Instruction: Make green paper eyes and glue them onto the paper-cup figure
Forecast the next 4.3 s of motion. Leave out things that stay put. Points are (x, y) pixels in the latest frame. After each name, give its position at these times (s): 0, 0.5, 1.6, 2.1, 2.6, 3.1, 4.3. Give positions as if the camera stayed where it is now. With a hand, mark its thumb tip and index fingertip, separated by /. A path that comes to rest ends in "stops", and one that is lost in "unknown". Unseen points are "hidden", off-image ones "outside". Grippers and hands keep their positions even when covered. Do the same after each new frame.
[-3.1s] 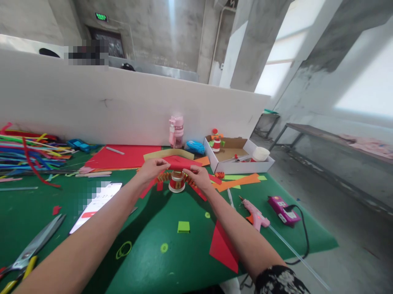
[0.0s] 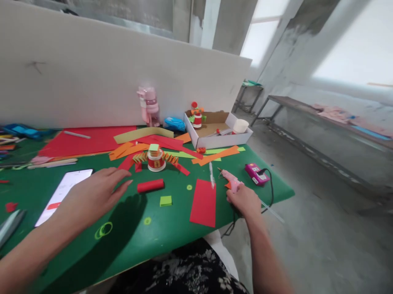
pink hot glue gun: (233, 180) (228, 145) (177, 140) (174, 141) (172, 141) stops
left hand: (130, 183)/(131, 182) (140, 177)/(145, 169) (164, 168)/(158, 161) stops
right hand: (230, 191)/(234, 193) (232, 155)/(227, 158) (174, 148)/(177, 158) (174, 149)/(182, 160) (172, 147)/(182, 156) (171, 148)/(183, 155) (171, 149)/(180, 156)

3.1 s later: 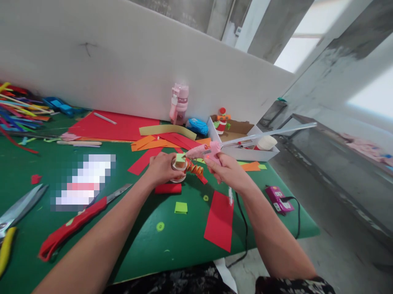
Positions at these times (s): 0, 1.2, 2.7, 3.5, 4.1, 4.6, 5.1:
red paper roll: (168, 189) (168, 189) (168, 189) (168, 189) (168, 189) (168, 191) (172, 145)
pink hot glue gun: (206, 150) (205, 150) (208, 148) (205, 151) (257, 189) (255, 201) (254, 203)
left hand: (182, 173)/(178, 162) (183, 173)/(177, 164) (183, 173)/(178, 162) (183, 173)/(178, 162) (165, 169)/(163, 160) (168, 196)/(171, 186) (175, 153)/(169, 143)
right hand: (202, 157)/(212, 167) (201, 158)/(207, 166) (204, 156)/(206, 163) (202, 157)/(207, 166) (255, 190)/(254, 200) (255, 197)/(259, 212) (189, 160)/(191, 149)

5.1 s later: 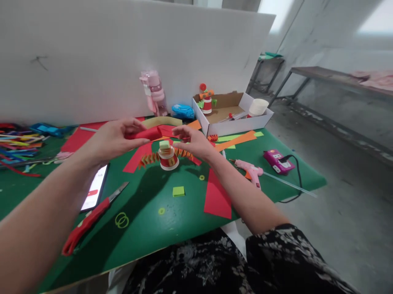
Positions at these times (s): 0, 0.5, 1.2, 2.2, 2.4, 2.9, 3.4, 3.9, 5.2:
red paper roll: (146, 134) (159, 134) (176, 126) (161, 139) (161, 140) (162, 141) stops
left hand: (152, 140)/(146, 133) (159, 140)/(158, 132) (141, 128)/(147, 129) (155, 143)/(152, 145) (155, 143)/(152, 146) (153, 145)/(152, 146) (153, 147)/(154, 150) stops
right hand: (172, 145)/(171, 134) (170, 139)/(175, 129) (181, 124)/(186, 129) (169, 139)/(175, 144) (169, 141)/(175, 145) (170, 143)/(175, 148) (170, 145)/(175, 150) (171, 147)/(175, 153) (170, 147)/(177, 145)

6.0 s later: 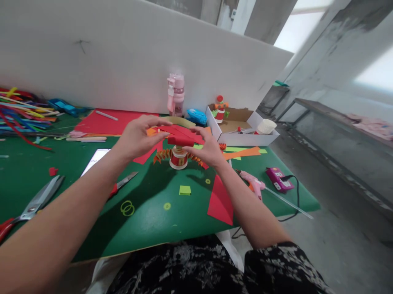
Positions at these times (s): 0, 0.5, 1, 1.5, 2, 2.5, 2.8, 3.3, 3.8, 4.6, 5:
left hand: (170, 132)/(171, 125) (183, 143)/(186, 141) unknown
right hand: (183, 146)/(187, 129) (177, 150)/(181, 138) (176, 150)/(180, 140) (177, 150)/(180, 140) (177, 151)/(182, 144) (178, 152)/(182, 144) (179, 151)/(183, 139) (181, 147)/(182, 136) (203, 140)/(203, 132) (199, 150)/(200, 139) (188, 231)/(176, 226)

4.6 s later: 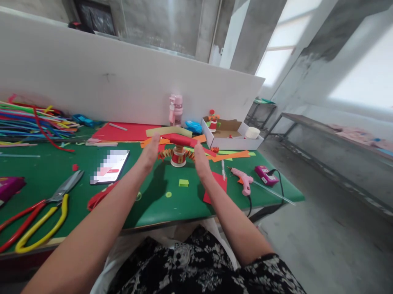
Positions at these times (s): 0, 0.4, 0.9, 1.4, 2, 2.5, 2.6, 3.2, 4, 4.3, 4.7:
small green paper disc: (168, 194) (168, 194) (168, 194) (169, 195) (171, 189) (179, 191) (179, 192) (178, 180) (180, 180) (179, 177) (186, 189)
left hand: (155, 140)/(162, 135) (165, 174)/(172, 168) (164, 184)/(168, 185) (164, 195)/(166, 199) (169, 190)/(171, 191) (176, 195)/(180, 192) (177, 195)/(178, 189) (181, 179)/(177, 183) (184, 179)/(178, 182) (181, 177)/(177, 181) (182, 191)/(187, 192)
right hand: (195, 145)/(196, 140) (187, 209)/(177, 205) (184, 209)/(178, 210) (184, 210)/(179, 213) (189, 203)/(183, 204) (178, 188)/(181, 190) (178, 188)/(182, 190) (176, 179)/(179, 179) (179, 179)/(182, 179) (219, 183)/(219, 182) (204, 192)/(202, 194)

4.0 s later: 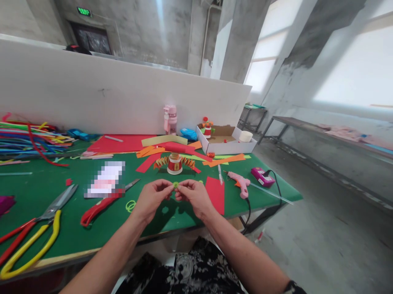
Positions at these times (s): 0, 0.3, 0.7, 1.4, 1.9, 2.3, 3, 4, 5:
pink hot glue gun: (241, 181) (241, 181) (241, 181) (241, 181) (241, 181) (241, 181) hidden (226, 177) (195, 196)
small green paper disc: (176, 185) (174, 183) (182, 195) (191, 199) (189, 200) (186, 204) (175, 197) (169, 193) (168, 192)
left hand: (179, 184)/(174, 188) (176, 182)/(174, 187) (178, 197)/(184, 197) (175, 198)/(180, 198) (186, 199)/(183, 201) (189, 202)/(183, 206) (175, 197)/(171, 198) (172, 192)/(169, 195) (172, 192)/(170, 194)
right hand: (174, 184)/(178, 185) (215, 186)/(215, 185) (200, 196)/(199, 198) (191, 197)/(194, 199) (189, 198)/(192, 201) (184, 199)/(187, 203) (230, 178)/(227, 180) (226, 183)/(223, 189) (195, 207)/(190, 199)

